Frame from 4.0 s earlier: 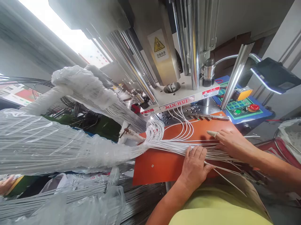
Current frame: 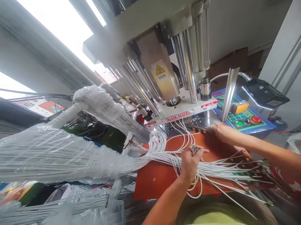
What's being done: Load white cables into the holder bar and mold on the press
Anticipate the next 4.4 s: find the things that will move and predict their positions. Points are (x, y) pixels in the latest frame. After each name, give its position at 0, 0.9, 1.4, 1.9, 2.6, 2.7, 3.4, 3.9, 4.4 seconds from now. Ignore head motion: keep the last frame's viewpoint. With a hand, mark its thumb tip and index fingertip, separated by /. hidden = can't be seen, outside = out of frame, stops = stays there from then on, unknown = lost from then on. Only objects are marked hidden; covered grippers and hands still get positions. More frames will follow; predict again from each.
dark metal holder bar: (206, 129) (213, 145) stops
small bunch of white cables: (193, 176) (200, 179) (199, 178) (200, 177) (201, 175) (201, 175) (200, 170) (202, 168) (201, 170)
left hand: (204, 149)/(204, 151) (214, 158)/(219, 158) (207, 148)/(210, 148) (209, 148)/(205, 154) (211, 149)/(205, 151) (211, 149)/(206, 151) (198, 138)/(200, 143) (201, 136)/(198, 138) (205, 145)/(205, 145)
right hand: (218, 133)/(215, 134) (219, 153)/(211, 147) (214, 156)/(212, 148) unknown

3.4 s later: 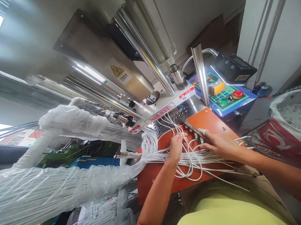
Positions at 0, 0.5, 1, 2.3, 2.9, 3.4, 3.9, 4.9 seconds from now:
left hand: (183, 131)/(187, 135) (185, 129)/(184, 131) (191, 136)/(192, 136) (190, 137)/(194, 137) (190, 135)/(193, 135) (187, 136)/(182, 134) (181, 134)/(183, 132) (184, 132)/(188, 132)
right hand: (201, 144)/(199, 133) (201, 144)/(200, 133) (201, 144)/(200, 134) (201, 144)/(199, 133) (201, 143)/(201, 135) (202, 143)/(203, 137) (201, 143)/(202, 136) (202, 143)/(206, 141)

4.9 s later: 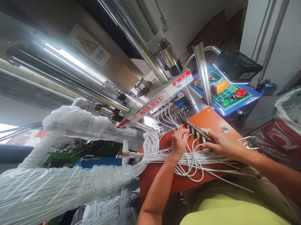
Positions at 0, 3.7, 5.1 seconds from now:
dark metal holder bar: (200, 132) (206, 136) (200, 132)
dark metal holder bar: hidden (174, 113) (195, 116)
small bunch of white cables: (170, 123) (163, 143) (148, 144)
small bunch of white cables: (192, 162) (185, 166) (187, 163)
left hand: (186, 132)/(190, 132) (145, 133)/(147, 134) (187, 133)/(190, 126)
right hand: (204, 143)/(208, 141) (176, 109)/(179, 109) (204, 141)/(196, 131)

